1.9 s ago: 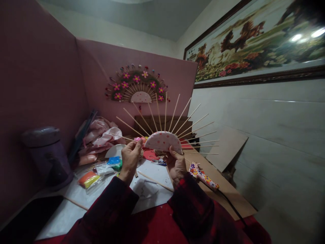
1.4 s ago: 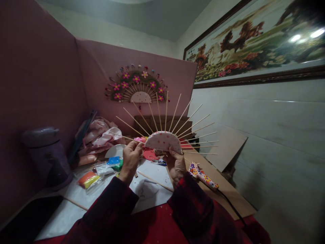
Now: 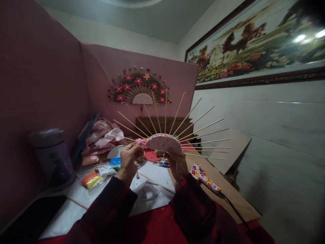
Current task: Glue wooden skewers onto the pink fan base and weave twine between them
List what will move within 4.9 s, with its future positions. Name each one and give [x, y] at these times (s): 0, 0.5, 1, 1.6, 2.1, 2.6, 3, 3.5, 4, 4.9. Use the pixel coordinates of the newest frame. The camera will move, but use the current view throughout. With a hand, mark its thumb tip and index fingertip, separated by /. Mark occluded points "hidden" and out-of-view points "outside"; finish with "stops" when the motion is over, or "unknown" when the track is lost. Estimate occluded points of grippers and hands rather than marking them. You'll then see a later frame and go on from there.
pink semicircular fan base with wooden skewers: [164, 144] [164, 143] [164, 143] [164, 142] [165, 140] [164, 140] [170, 139] stops
left hand: [143, 144]/[140, 145] [143, 145]/[141, 144] [144, 144]/[141, 143] [144, 145]/[142, 143] [155, 149]/[152, 156] [175, 165]/[171, 170] [156, 159]/[153, 167] [151, 153]/[154, 154] [165, 121]/[165, 113] [169, 148]/[171, 151]
right hand: [168, 149]/[170, 146] [169, 149]/[170, 145] [169, 149]/[172, 145] [169, 149]/[172, 144] [172, 146]/[172, 147] [172, 145]/[169, 146] [175, 144]/[176, 144] [173, 145]/[175, 144] [167, 149]/[170, 147] [171, 147]/[172, 146]

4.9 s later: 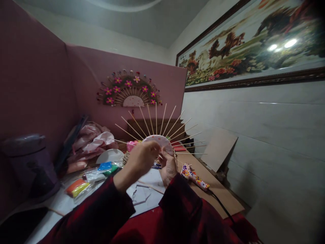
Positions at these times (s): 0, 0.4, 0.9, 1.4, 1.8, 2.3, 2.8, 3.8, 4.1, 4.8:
pink semicircular fan base with wooden skewers: [158, 143] [157, 144] [157, 146] [158, 144] [159, 143] [154, 145] [147, 149] [150, 152] [153, 145] [147, 154]
left hand: [157, 150]/[160, 153] [147, 132]/[147, 132] outside [176, 170]/[170, 182] [158, 164]/[153, 162] [145, 150]/[143, 146] [136, 150]/[134, 148] [139, 155]/[139, 149] [134, 152]/[131, 154] [139, 158]/[137, 149]

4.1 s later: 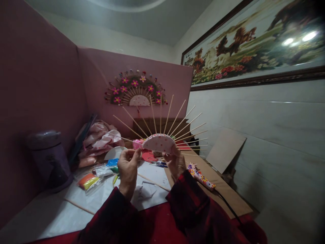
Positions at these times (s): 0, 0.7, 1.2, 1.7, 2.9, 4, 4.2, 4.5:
pink semicircular fan base with wooden skewers: [159, 143] [153, 151] stops
left hand: [141, 149]/[138, 151] [145, 154]/[144, 146] [141, 152]/[144, 150] [141, 153]/[142, 152] [146, 154]/[148, 150] [146, 154]/[147, 155] [146, 154]/[147, 156] [145, 154]/[147, 152]
right hand: [171, 146]/[172, 145] [165, 151]/[165, 147] [165, 152]/[164, 148] [165, 152]/[162, 147] [162, 153]/[161, 149] unknown

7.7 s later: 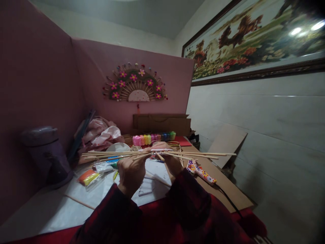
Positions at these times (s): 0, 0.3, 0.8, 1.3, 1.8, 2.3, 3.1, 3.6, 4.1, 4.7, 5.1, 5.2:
pink semicircular fan base with wooden skewers: [157, 151] [157, 151] [159, 146] [164, 142] [163, 141] [162, 141] [158, 144] [157, 144] [155, 146] [149, 141] stops
left hand: [145, 154]/[152, 151] [146, 154]/[152, 150] [145, 153]/[146, 145] [156, 163]/[157, 169] [152, 162]/[154, 162] [151, 153]/[146, 149] [153, 155]/[151, 152] [152, 145]/[151, 145] [148, 152]/[148, 148] [138, 145]/[138, 143] stops
right hand: [154, 152]/[156, 149] [154, 153]/[154, 148] [157, 149]/[158, 146] [166, 143]/[169, 142] [166, 143]/[169, 140] [166, 141]/[167, 142] [163, 144]/[162, 142] [163, 145]/[161, 144] [164, 146]/[160, 144] [162, 147]/[160, 151] [163, 144]/[161, 155] [164, 144]/[161, 153]

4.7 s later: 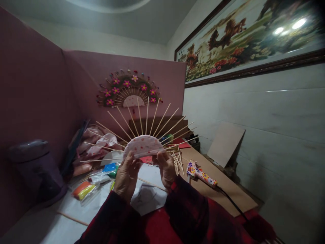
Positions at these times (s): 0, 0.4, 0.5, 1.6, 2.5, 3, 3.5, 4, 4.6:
pink semicircular fan base with wooden skewers: [144, 146] [145, 147] [145, 147] [146, 154] [146, 155] [146, 156] stops
right hand: [158, 152]/[156, 157] [159, 149]/[157, 160] [159, 149]/[157, 158] [160, 150]/[155, 146] [159, 151]/[155, 148] stops

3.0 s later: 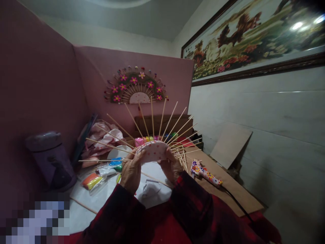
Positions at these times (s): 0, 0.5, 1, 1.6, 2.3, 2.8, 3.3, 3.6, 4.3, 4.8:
pink semicircular fan base with wooden skewers: [153, 152] [153, 153] [153, 153] [152, 154] [157, 143] [152, 153] [151, 154] [151, 154] [154, 154] [154, 155]
right hand: [167, 147]/[161, 145] [168, 148]/[161, 146] [168, 148]/[161, 146] [167, 148]/[160, 146] [164, 148]/[165, 146] [157, 155]/[157, 152] [158, 156]/[159, 153] [158, 155]/[158, 153] [158, 157]/[159, 157] [158, 159]/[162, 158]

